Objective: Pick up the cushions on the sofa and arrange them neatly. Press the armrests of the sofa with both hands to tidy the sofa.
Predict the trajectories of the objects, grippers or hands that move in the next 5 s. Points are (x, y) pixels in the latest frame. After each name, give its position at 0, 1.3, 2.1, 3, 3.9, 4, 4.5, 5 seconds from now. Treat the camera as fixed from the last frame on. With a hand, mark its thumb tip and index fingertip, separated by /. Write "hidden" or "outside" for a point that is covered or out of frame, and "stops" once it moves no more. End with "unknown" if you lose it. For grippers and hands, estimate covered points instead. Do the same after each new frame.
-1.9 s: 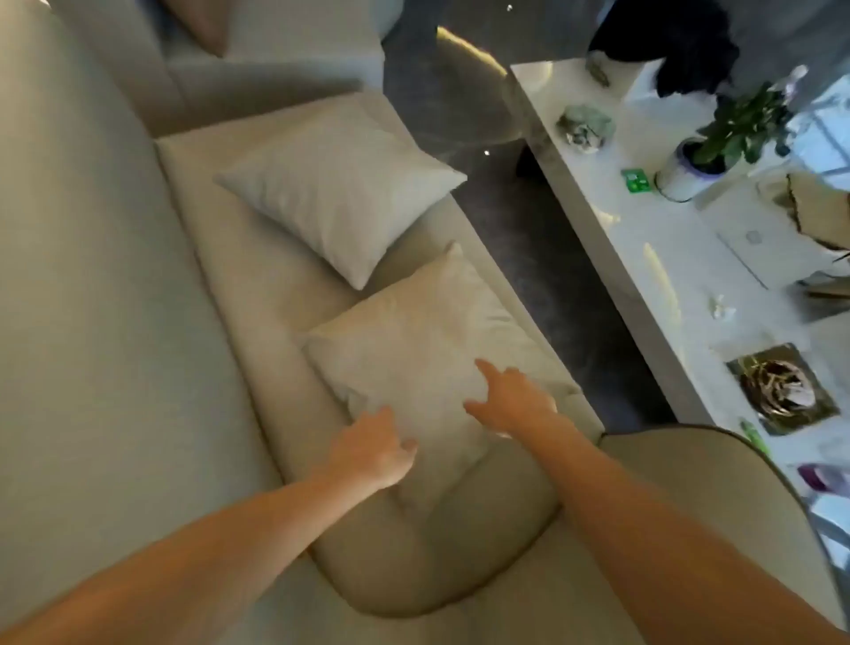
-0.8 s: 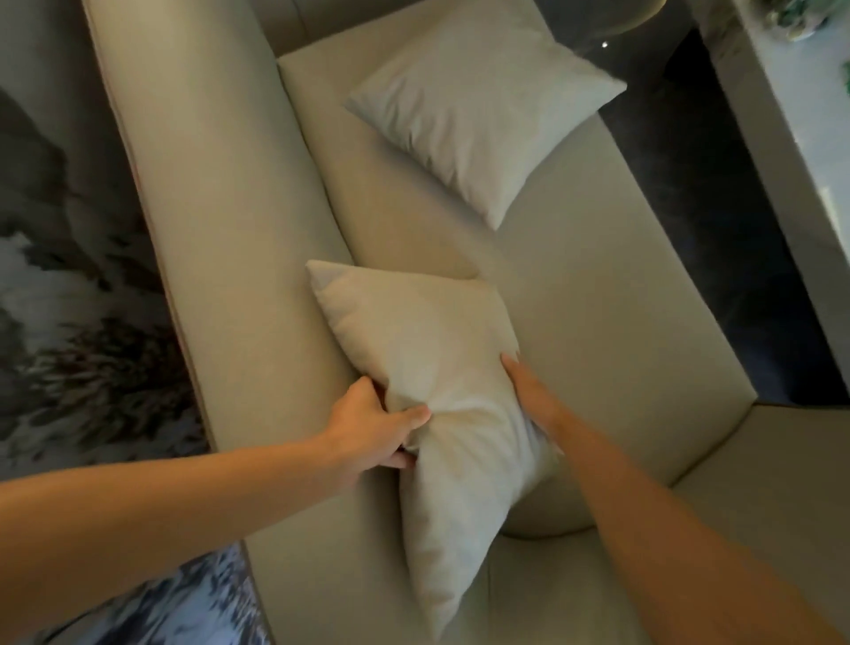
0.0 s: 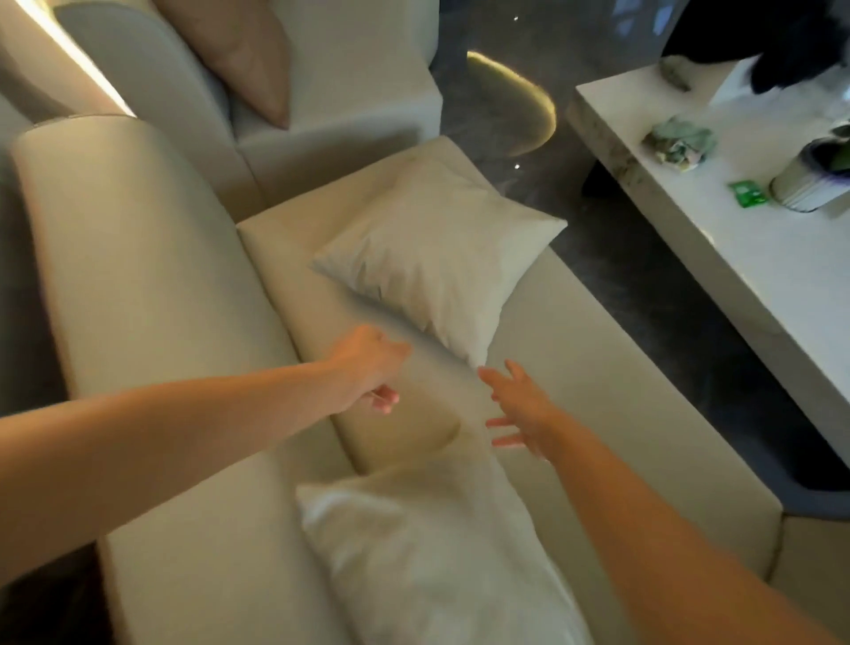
light beige square cushion: (441, 253) (269, 310) (292, 380) stops
beige curved sofa: (425, 412) (425, 412) (425, 412) (425, 412) (570, 588) (562, 578) (504, 538) (493, 542)
left hand: (408, 346)/(396, 356) (136, 193)/(163, 179) outside outside outside outside outside outside
right hand: (478, 366)/(506, 358) (298, 371)/(300, 386) outside outside outside outside outside outside

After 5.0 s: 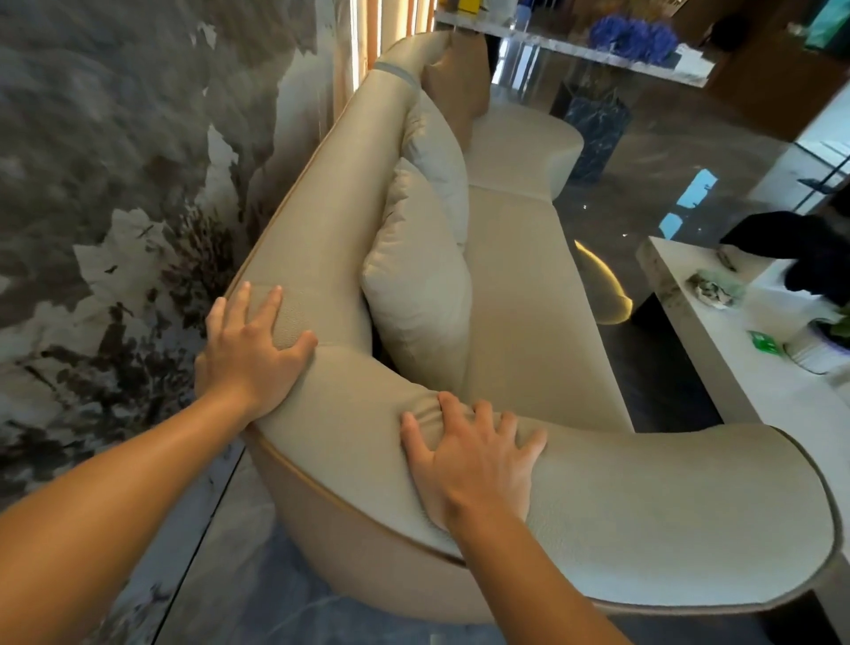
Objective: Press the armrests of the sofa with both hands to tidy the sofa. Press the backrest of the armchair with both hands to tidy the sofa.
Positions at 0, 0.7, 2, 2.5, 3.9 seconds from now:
beige curved sofa: (485, 372) (485, 372) outside stops
right hand: (410, 412)/(441, 395) (522, 427)/(527, 415) unknown

